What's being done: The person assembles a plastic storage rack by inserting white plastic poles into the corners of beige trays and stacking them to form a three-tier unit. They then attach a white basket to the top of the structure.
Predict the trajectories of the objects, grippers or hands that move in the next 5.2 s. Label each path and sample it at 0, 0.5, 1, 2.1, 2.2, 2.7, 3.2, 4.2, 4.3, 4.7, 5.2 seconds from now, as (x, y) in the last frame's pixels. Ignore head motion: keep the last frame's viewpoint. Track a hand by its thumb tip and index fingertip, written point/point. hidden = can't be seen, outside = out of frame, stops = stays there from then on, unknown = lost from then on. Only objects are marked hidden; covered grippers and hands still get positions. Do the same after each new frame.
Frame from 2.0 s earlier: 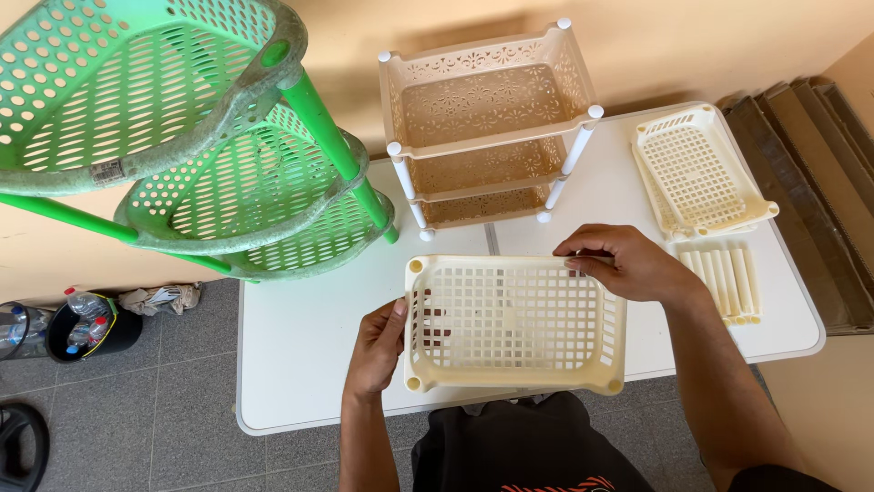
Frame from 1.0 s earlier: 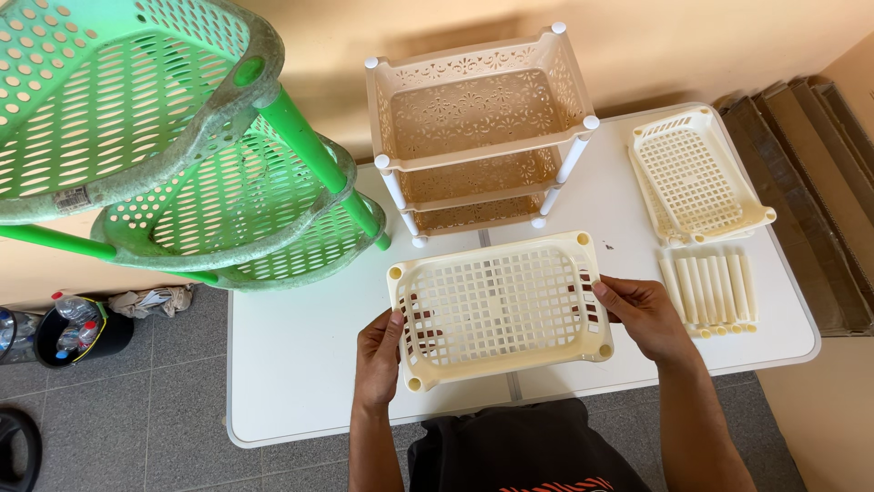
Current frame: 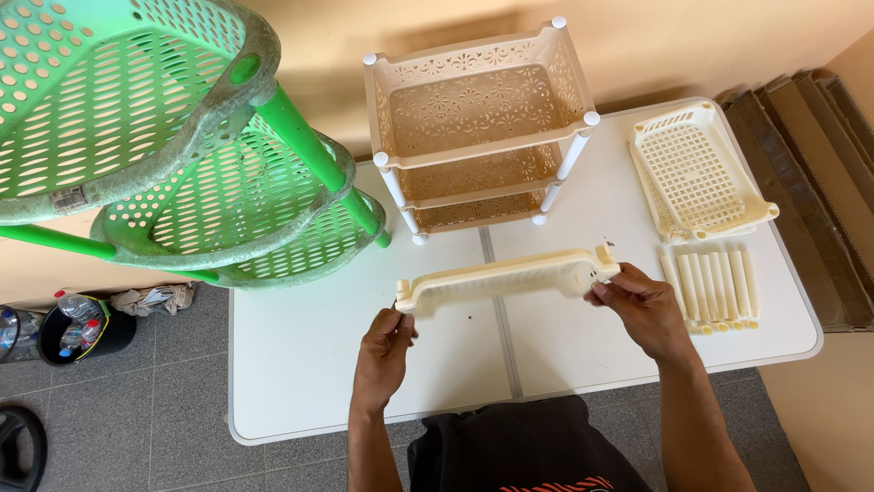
cream perforated plastic tray: (505, 280) (512, 290) (500, 303) (502, 321) (502, 322) (502, 322) (500, 321) (490, 323) stops
left hand: (412, 321)/(419, 310) (413, 323)/(419, 310) (432, 329)/(422, 310) (446, 335)/(435, 327) (445, 335)/(435, 328) (445, 335)/(433, 329) (444, 333)/(429, 328) (522, 297)/(517, 284) (552, 299)/(549, 287) (675, 340)/(682, 325) (679, 340)/(673, 338)
right hand: (599, 287)/(588, 279) (613, 282)/(605, 283) (575, 300)/(576, 286) (560, 314)/(563, 310) (559, 316)/(564, 310) (558, 316)/(562, 311) (558, 314)/(566, 309) (636, 338)/(639, 334) (648, 345)/(652, 342) (679, 350)/(688, 345) (685, 354)/(677, 344)

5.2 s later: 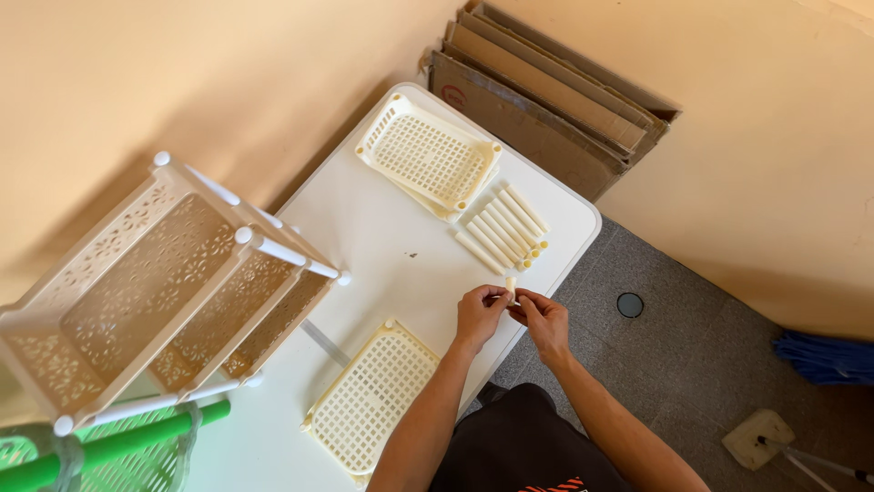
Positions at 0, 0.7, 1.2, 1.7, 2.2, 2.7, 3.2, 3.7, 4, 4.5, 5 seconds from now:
short cream plastic leg: (511, 288) (341, 386) (259, 461) (272, 450) (279, 447) (283, 442) stops
short cream plastic leg: (523, 264) (523, 264) (523, 264) (523, 264) (523, 264) (523, 264) (523, 264) (523, 264) (523, 264) (515, 280) (480, 279)
left hand: (508, 295)/(507, 294) (351, 397)/(339, 381) (277, 460)/(262, 451) (285, 450)/(274, 441) (286, 448)/(277, 440) (290, 443)/(283, 437) (281, 448)/(267, 441) (421, 319)/(420, 306) (494, 283)/(496, 274) (509, 278)/(510, 273) (476, 285)/(473, 273)
right hand: (523, 298)/(516, 291) (358, 391)/(348, 375) (270, 460)/(261, 452) (279, 450)/(273, 444) (284, 447)/(284, 439) (291, 435)/(294, 431) (298, 427)/(287, 413) (432, 317)/(429, 299) (502, 291)/(507, 276) (514, 287)/(519, 278) (486, 288)/(487, 277)

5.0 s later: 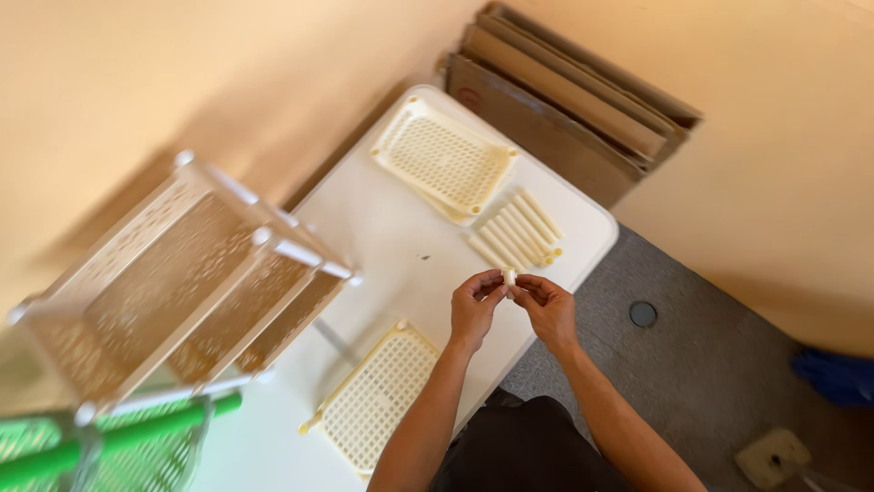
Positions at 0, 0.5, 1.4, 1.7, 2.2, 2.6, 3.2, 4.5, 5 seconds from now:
short cream plastic leg: (509, 279) (371, 335) (388, 323) (390, 327) (394, 325) (394, 325) (390, 330) stops
short cream plastic leg: (548, 260) (548, 260) (548, 260) (548, 260) (548, 260) (548, 260) (548, 260) (540, 276) (500, 301)
left hand: (506, 285)/(502, 272) (374, 344)/(368, 331) (390, 331)/(385, 318) (392, 332)/(387, 323) (392, 330)/(390, 323) (395, 329)/(391, 320) (403, 337)/(391, 319) (543, 282)/(539, 278) (496, 312)/(490, 285)
right hand: (515, 288)/(515, 277) (383, 341)/(371, 325) (397, 326)/(393, 313) (401, 327)/(396, 315) (402, 328)/(399, 317) (402, 327)/(399, 316) (408, 334)/(399, 313) (541, 290)/(546, 281) (504, 312)/(503, 293)

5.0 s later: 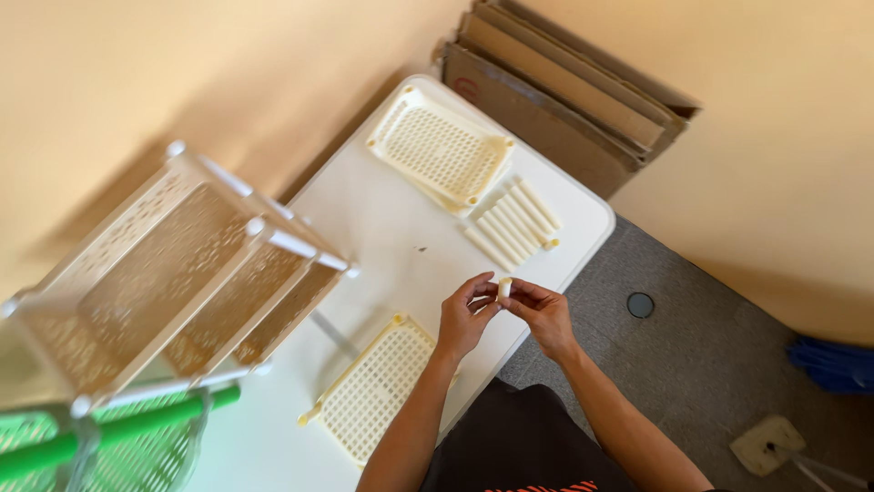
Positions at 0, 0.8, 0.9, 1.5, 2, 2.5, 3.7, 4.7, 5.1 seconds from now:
short cream plastic leg: (504, 290) (454, 377) stops
short cream plastic leg: (552, 243) (552, 243) (552, 243) (552, 243) (552, 243) (552, 243) (470, 279) outside outside
left hand: (499, 302)/(493, 275) (458, 387)/(451, 371) (461, 390)/(453, 371) (463, 381)/(456, 372) (477, 360)/(464, 344) (539, 273)/(537, 261) (466, 288)/(465, 280) outside (357, 487)/(341, 483)
right hand: (508, 301)/(507, 283) (461, 379)/(457, 365) (463, 378)/(459, 365) (465, 379)/(461, 364) (488, 360)/(487, 336) (552, 277)/(564, 263) (482, 294)/(473, 282) outside outside

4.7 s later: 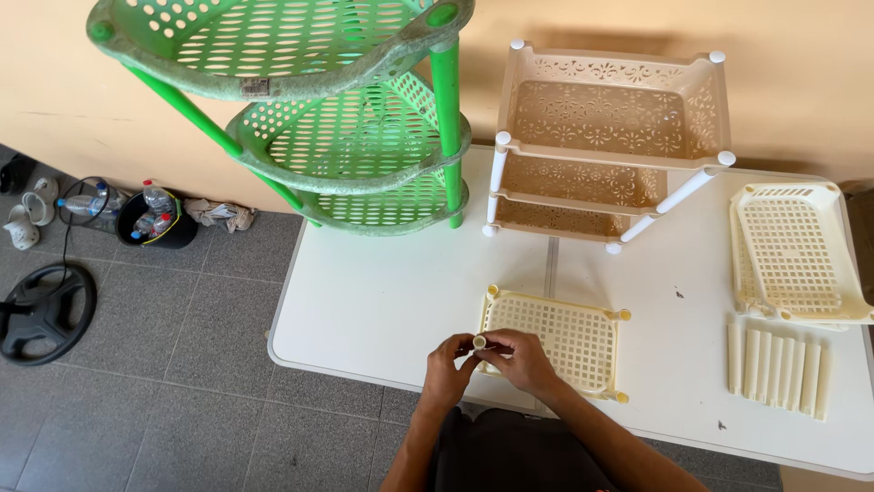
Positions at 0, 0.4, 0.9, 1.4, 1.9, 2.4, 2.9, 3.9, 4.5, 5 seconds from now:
cream perforated plastic tray: (549, 343) (549, 343) (549, 343) (549, 343) (549, 343) (549, 343) (559, 344) (578, 311) (592, 299) (592, 308)
short cream plastic leg: (493, 291) (493, 291) (493, 291) (493, 291) (493, 291) (493, 291) (493, 291) (505, 263) (496, 292) (492, 337)
short cream plastic leg: (621, 316) (621, 316) (621, 316) (621, 316) (621, 316) (621, 316) (621, 316) (674, 290) (693, 334) (673, 377)
short cream plastic leg: (619, 396) (619, 396) (619, 396) (619, 396) (619, 396) hidden hidden hidden (664, 329) hidden
short cream plastic leg: (479, 343) (483, 361) (488, 367) (488, 366) (496, 372) hidden hidden hidden (512, 295) hidden
left hand: (479, 355)/(474, 339) (484, 368)/(478, 353) (490, 369)/(481, 359) (489, 369)/(482, 357) (483, 354)/(490, 338) (519, 330)/(520, 315) (515, 334)/(501, 333) (515, 306)/(508, 283) (487, 283)/(502, 276) (489, 286)/(487, 286)
right hand: (480, 353)/(476, 338) (487, 371)/(481, 358) (489, 374)/(486, 364) (492, 373)/(487, 362) (536, 366)/(536, 342) (621, 357)/(635, 342) (612, 357)/(633, 349) (647, 331)/(665, 320) (720, 331)/(694, 325) (705, 326)/(698, 323)

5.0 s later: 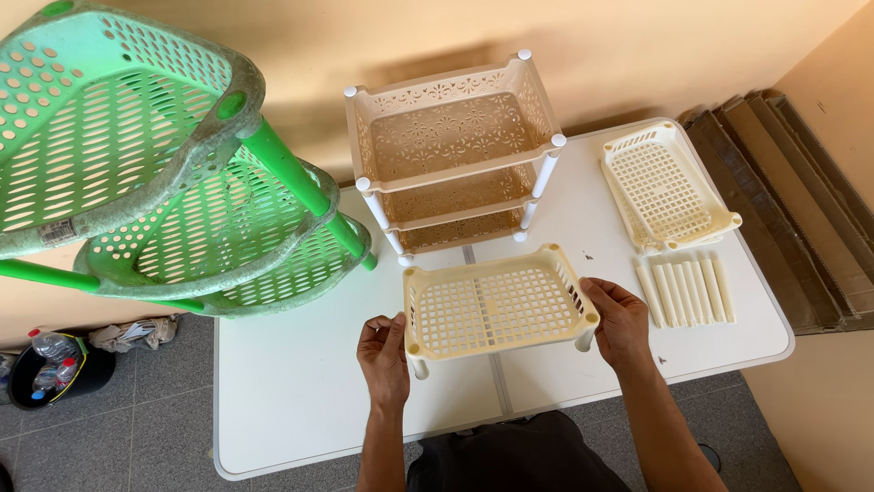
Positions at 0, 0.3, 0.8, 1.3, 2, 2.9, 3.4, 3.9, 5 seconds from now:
cream perforated plastic tray: (497, 303) (492, 298) (486, 305) (485, 308) (483, 312) (470, 312) stops
long cream plastic pole: (650, 295) (650, 295) (650, 295) (650, 295) (650, 295) (650, 295) (650, 295) (644, 288) (477, 250)
left hand: (397, 319)/(397, 319) (403, 325)/(399, 307) (411, 329)/(411, 316) (415, 331)/(414, 321) (416, 332)/(414, 323) (586, 295)/(584, 284) (635, 302)/(628, 301) (639, 302)/(633, 302) (479, 272)/(479, 263)
right hand: (592, 285)/(587, 282) (583, 291)/(579, 279) (562, 297)/(559, 288) (554, 301)/(552, 293) (550, 302)/(550, 295) (640, 332)/(644, 325) (657, 321)/(663, 315) (646, 311)/(649, 308) (487, 280)/(490, 266)

